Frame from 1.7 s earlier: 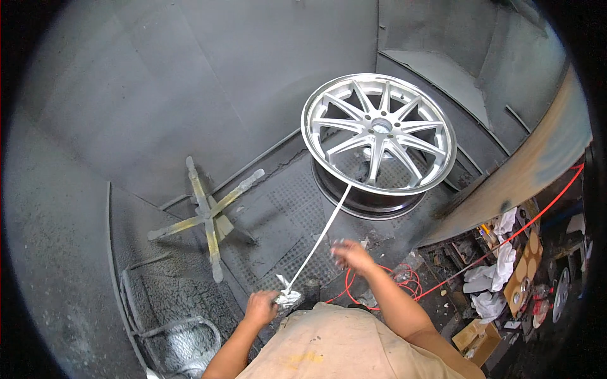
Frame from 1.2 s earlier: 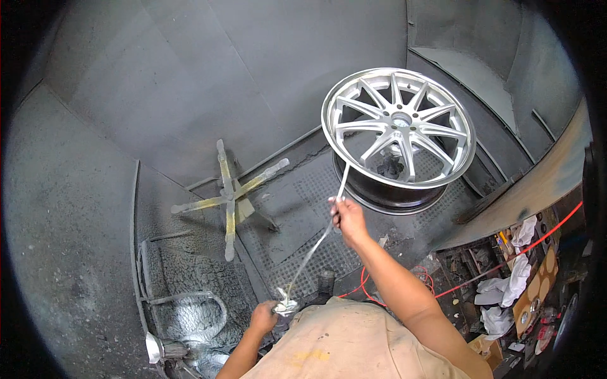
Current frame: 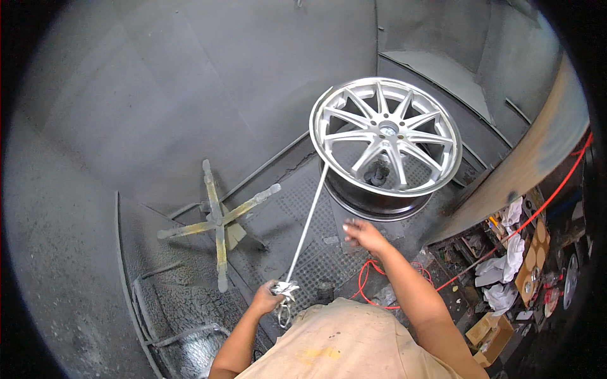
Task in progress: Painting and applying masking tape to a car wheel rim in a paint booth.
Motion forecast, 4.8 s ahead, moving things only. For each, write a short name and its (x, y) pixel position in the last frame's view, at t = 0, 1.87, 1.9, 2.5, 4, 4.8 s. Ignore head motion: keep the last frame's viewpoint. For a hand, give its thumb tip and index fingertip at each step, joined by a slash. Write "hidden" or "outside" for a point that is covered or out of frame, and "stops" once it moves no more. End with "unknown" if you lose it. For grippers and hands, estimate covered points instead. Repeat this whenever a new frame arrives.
crumpled wad of narrow masking tape: (284, 291) (379, 270) (384, 271) (549, 325) hidden hidden
left hand: (283, 296)/(282, 287) (373, 283)/(376, 267) (376, 286)/(380, 267) (355, 292)/(360, 284) (354, 272)/(356, 270) (392, 227)/(386, 228)
right hand: (344, 227)/(344, 224) (377, 275)/(379, 261) (380, 274)/(382, 263) unknown

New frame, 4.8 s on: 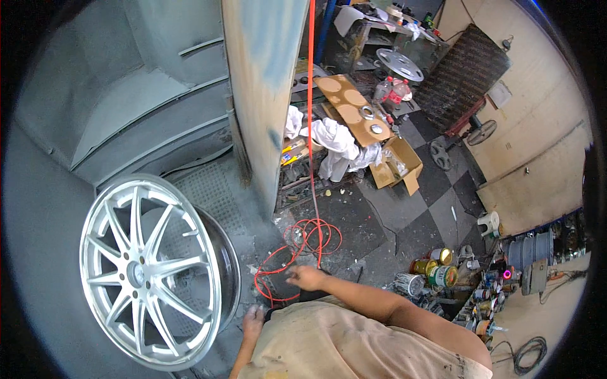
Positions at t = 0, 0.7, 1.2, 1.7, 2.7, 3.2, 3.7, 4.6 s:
left hand: (260, 308)/(259, 312) (322, 248)/(313, 244) (310, 258)/(301, 257) (302, 268)/(294, 266) (238, 332)/(239, 332) (255, 339)/(252, 336) (284, 347)/(282, 343) (272, 357)/(270, 354)
right hand: (287, 282)/(288, 273) (331, 218)/(327, 221) (364, 202)/(367, 211) (408, 156)/(408, 161) (361, 216)/(364, 226) (492, 140)/(483, 133) (398, 208)/(403, 212) (362, 239)/(363, 241)

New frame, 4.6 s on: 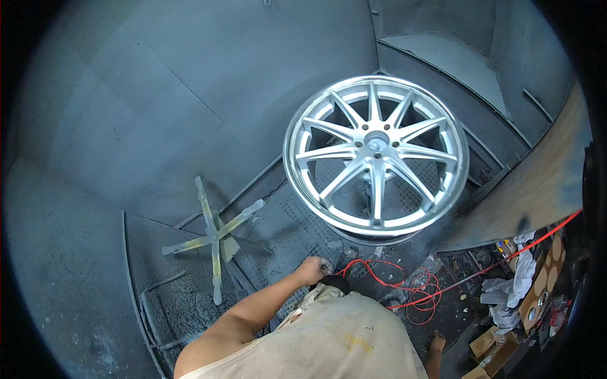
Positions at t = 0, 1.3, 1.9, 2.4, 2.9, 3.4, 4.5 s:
left hand: (324, 271)/(325, 269) (280, 169)/(295, 176) stops
right hand: (433, 327)/(430, 329) (374, 210)/(373, 203) (338, 201)/(344, 201) stops

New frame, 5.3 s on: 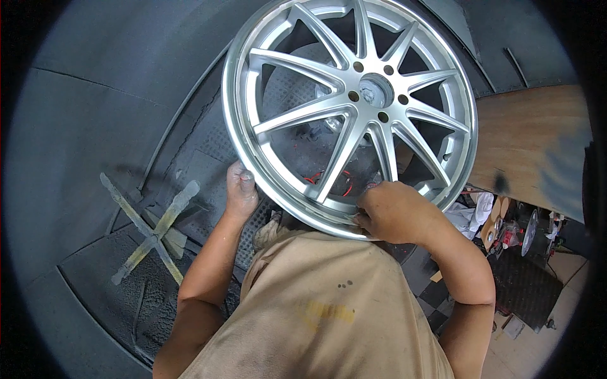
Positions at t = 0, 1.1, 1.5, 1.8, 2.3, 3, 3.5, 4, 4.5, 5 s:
silver alloy wheel rim: (371, 97) (372, 98) (375, 96) (375, 95) (372, 98) (377, 98) (382, 107) stops
long wide masking tape strip: hidden (365, 224) (388, 226) (419, 227) (469, 216) (507, 206) (529, 211) (547, 244) (528, 230) hidden
left hand: (246, 178)/(265, 162) (248, 176)/(266, 163) (250, 176)/(267, 163) (248, 172)/(265, 160) (245, 166)/(262, 159) (232, 126)/(248, 123) (241, 71)/(232, 82) (492, 238)/(489, 218) (559, 224)/(558, 217) unknown
right hand: (365, 217)/(375, 214) (376, 227)/(377, 225) (395, 236)/(402, 236) (426, 235)/(429, 239) (504, 226)/(500, 231) (569, 231)/(561, 232) unknown

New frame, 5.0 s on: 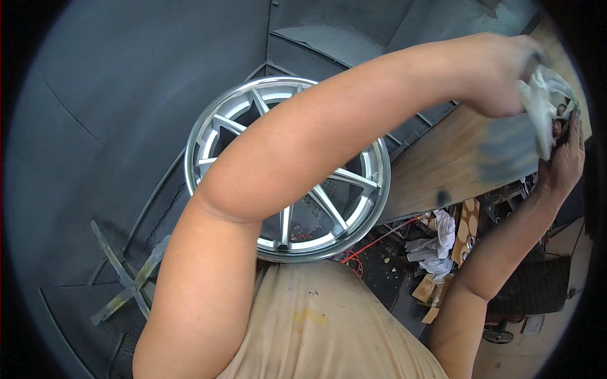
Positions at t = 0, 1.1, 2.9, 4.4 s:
silver alloy wheel rim: (296, 163) (296, 163) (293, 158) (284, 154)
long wide masking tape strip: (543, 102) (415, 256) (184, 244) (219, 258)
left hand: (517, 103)/(513, 86) (390, 127)/(392, 127) (181, 246)/(170, 239) (235, 260)/(236, 243)
right hand: (572, 122)/(564, 111) (440, 261)/(441, 259) (394, 192)/(401, 184) (321, 237)/(326, 232)

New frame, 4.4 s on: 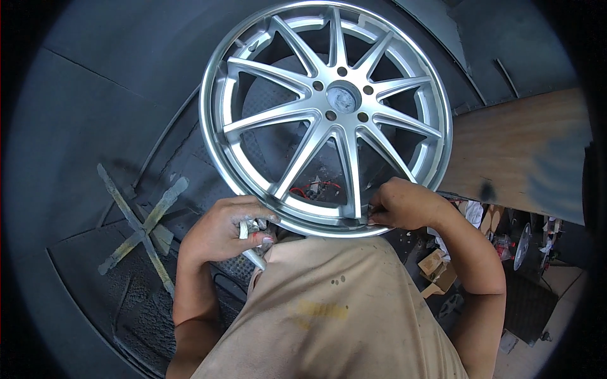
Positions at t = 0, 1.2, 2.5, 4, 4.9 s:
silver alloy wheel rim: (340, 102) (340, 101) (333, 97) (355, 86) (355, 86)
long wide masking tape strip: (252, 237) (255, 230) (244, 226) (211, 272) (240, 256)
wide masking tape strip: (374, 215) (377, 210) (470, 145) (295, 306) (331, 274)
short masking tape piece: hidden hidden hidden (411, 189) (545, 147)
left hand: (273, 241)/(276, 218) (277, 243)/(283, 215) (264, 241)/(273, 211) (212, 285)/(228, 259) (241, 272)/(249, 242)
right hand: (375, 219)/(380, 213) (383, 208)/(386, 207) (510, 140)/(506, 134) (410, 196)/(418, 197) (560, 158)/(551, 162)

